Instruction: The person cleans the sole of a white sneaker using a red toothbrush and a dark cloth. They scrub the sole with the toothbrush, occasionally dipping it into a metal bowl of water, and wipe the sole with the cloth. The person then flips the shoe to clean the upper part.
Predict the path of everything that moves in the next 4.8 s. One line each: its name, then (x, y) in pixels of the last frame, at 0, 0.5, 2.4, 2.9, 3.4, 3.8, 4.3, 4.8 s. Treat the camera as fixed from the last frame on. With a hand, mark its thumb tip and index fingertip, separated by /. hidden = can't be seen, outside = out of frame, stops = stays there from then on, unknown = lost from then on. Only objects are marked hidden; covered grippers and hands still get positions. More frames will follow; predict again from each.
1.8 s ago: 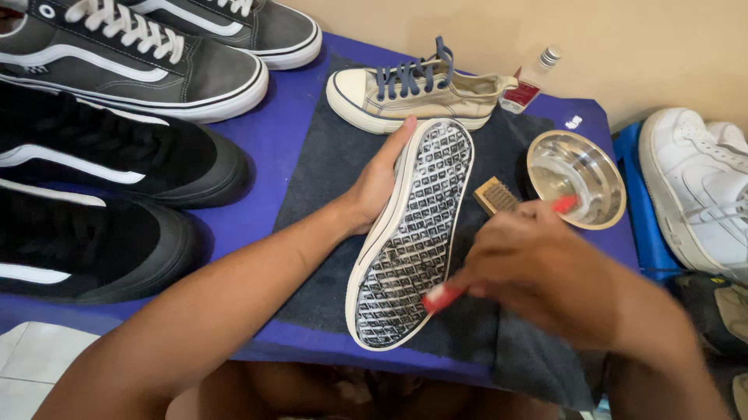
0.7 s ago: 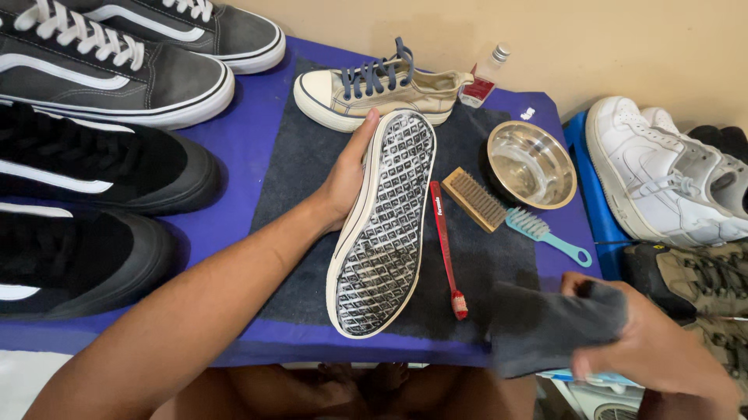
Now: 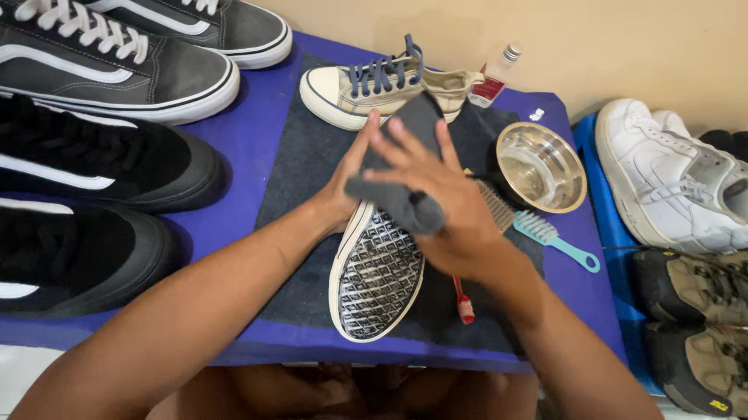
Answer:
white sneaker with black tread sole: (381, 233) (391, 225) (378, 230) (393, 221) (384, 223) (382, 234) (392, 223) (395, 225)
dark gray folded cloth: (404, 166) (476, 255) (400, 203) (395, 305) (414, 267) (414, 230) (389, 302) (382, 312)
left hand: (375, 137)/(374, 114) (383, 114)/(427, 145) (382, 116)/(422, 125) (381, 115)/(421, 138) (389, 117)/(428, 153) (390, 123)/(428, 133) (397, 122)/(436, 135) (393, 122)/(428, 128)
right hand: (398, 202)/(367, 179) (494, 276)/(486, 224) (417, 215)/(410, 152) (404, 345)/(379, 297) (425, 258)/(387, 240) (429, 234)/(400, 199) (392, 297)/(365, 275) (379, 302)/(356, 282)

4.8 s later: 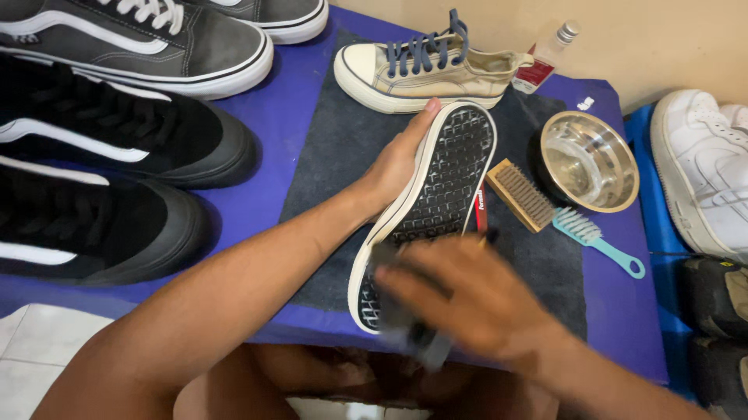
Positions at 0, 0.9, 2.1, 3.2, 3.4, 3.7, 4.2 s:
white sneaker with black tread sole: (425, 212) (421, 231) (415, 221) stops
red toothbrush: (482, 217) (482, 217) (482, 217) (482, 217) (482, 217) (496, 255) (537, 194)
dark gray folded cloth: (415, 306) (511, 163) (418, 371) (574, 309) stops
left hand: (433, 101)/(469, 110) (451, 118)/(482, 135) (439, 104)/(472, 125) (446, 101)/(473, 130) (444, 102)/(474, 131) (445, 105)/(478, 139) (445, 104)/(478, 132)
right hand: (409, 292)/(386, 271) (488, 173)/(495, 120) (506, 321)/(403, 300) (547, 282)/(609, 220) (484, 286)/(495, 235) (492, 280)/(480, 233) (536, 247)/(538, 198)

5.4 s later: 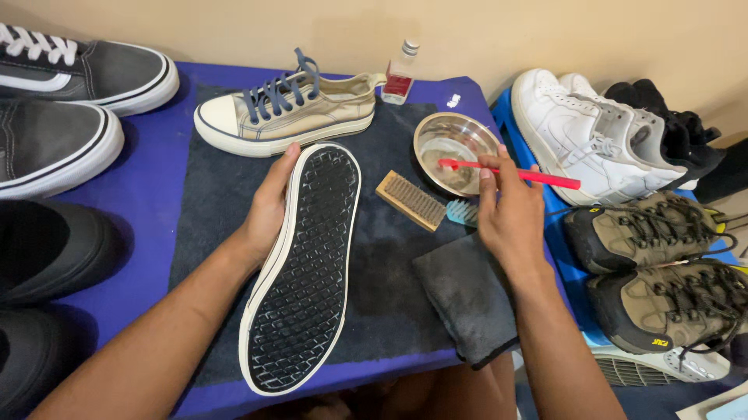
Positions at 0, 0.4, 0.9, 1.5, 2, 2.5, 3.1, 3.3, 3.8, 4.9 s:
white sneaker with black tread sole: (304, 266) (306, 266) (314, 263) (319, 262) (315, 258) (319, 255) (317, 255) (315, 256) (311, 256) (309, 232)
red toothbrush: (510, 173) (533, 165) (528, 186) (529, 183) (341, 273) (298, 298) (317, 253) (312, 277) (365, 289) (392, 259)
left hand: (296, 152)/(337, 161) (297, 154)/(339, 161) (299, 148)/(342, 157) (314, 151)/(351, 180) (306, 147)/(342, 172) (308, 146)/(347, 155) (310, 148)/(350, 158) (309, 146)/(348, 161) (297, 145)/(338, 162) (255, 135)/(300, 149)
right hand: (486, 172)/(481, 162) (493, 165)/(500, 158) (486, 182)/(490, 182) (512, 180)/(528, 172) (339, 291)/(360, 273) (297, 319)/(319, 302) (302, 297)/(317, 279) (311, 312)/(323, 298) (356, 316)/(367, 317) (391, 294)/(372, 270)

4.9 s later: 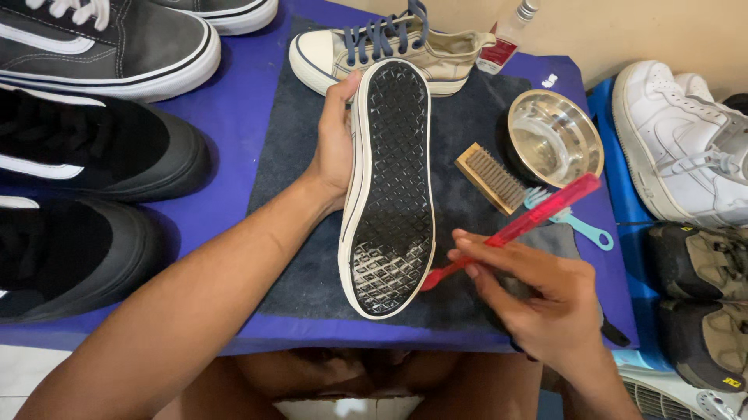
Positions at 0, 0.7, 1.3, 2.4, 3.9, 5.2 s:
red toothbrush: (510, 232) (506, 246) (503, 243) (492, 253) (436, 230) (434, 158)
left hand: (356, 75)/(399, 99) (359, 67)/(415, 102) (358, 71)/(401, 93) (363, 67)/(404, 101) (369, 64)/(408, 86) (365, 70)/(418, 113)
right hand: (471, 269)/(459, 241) (492, 242)/(464, 238) (413, 293)/(459, 269) (411, 311)/(453, 282) (361, 300)/(392, 279) (368, 237)/(392, 231)

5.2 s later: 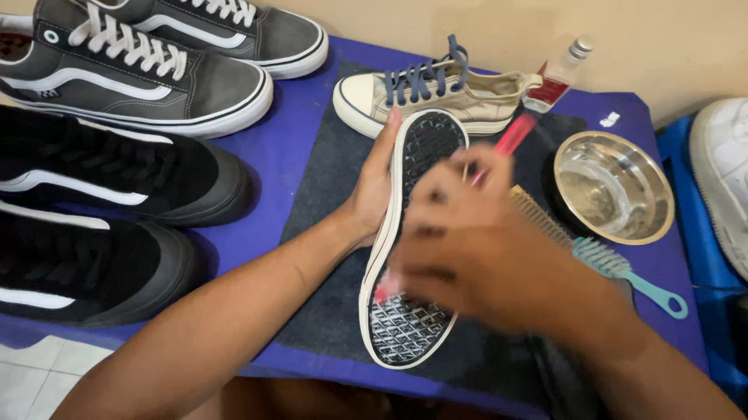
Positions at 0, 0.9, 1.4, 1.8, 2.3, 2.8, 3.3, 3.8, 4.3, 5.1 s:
red toothbrush: (456, 208) (480, 212) (485, 235) (559, 219) (655, 210) (657, 183) (645, 180) (574, 207) (524, 227) (500, 223)
right hand: (381, 283)/(407, 279) (397, 301)/(424, 285) (418, 312)/(446, 302) (485, 289)/(493, 284) (635, 189)/(604, 207) (633, 179)/(617, 182) (642, 190)/(627, 184) (538, 237)/(530, 250) (471, 275)/(464, 288) (454, 254)/(438, 275)

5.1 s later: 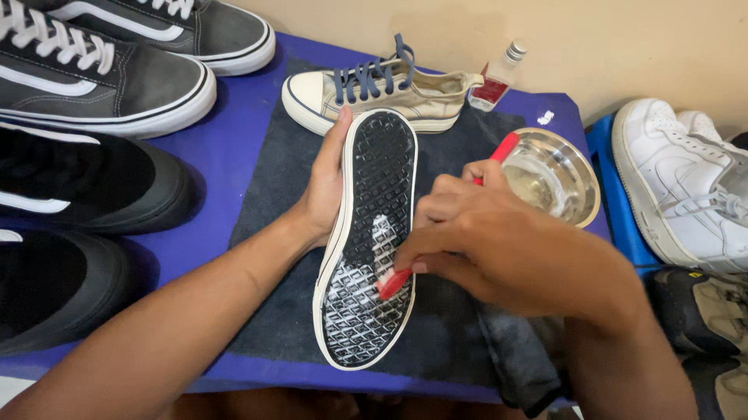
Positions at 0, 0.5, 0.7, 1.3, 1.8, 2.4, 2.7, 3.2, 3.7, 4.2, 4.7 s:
red toothbrush: (449, 216) (432, 190) (438, 158) (418, 162) (434, 153) (461, 174) (478, 176) (446, 220) (459, 192) (494, 131) (460, 177)
left hand: (350, 113)/(399, 146) (352, 114)/(404, 142) (352, 113)/(407, 141) (353, 114)/(406, 134) (352, 114)/(411, 136) (357, 116)/(405, 143) (358, 116)/(408, 148) (359, 116)/(413, 147) (360, 117)/(410, 159) (361, 118)/(414, 155) (363, 118)/(415, 165)
right hand: (406, 247)/(393, 269) (402, 230)/(372, 238) (395, 218)/(380, 222) (394, 218)/(373, 227) (404, 213)/(384, 219) (445, 239)/(406, 262) (460, 236)/(425, 250) (447, 263)/(424, 278) (463, 242)/(415, 260) (436, 188)/(424, 196) (437, 215)/(427, 229)

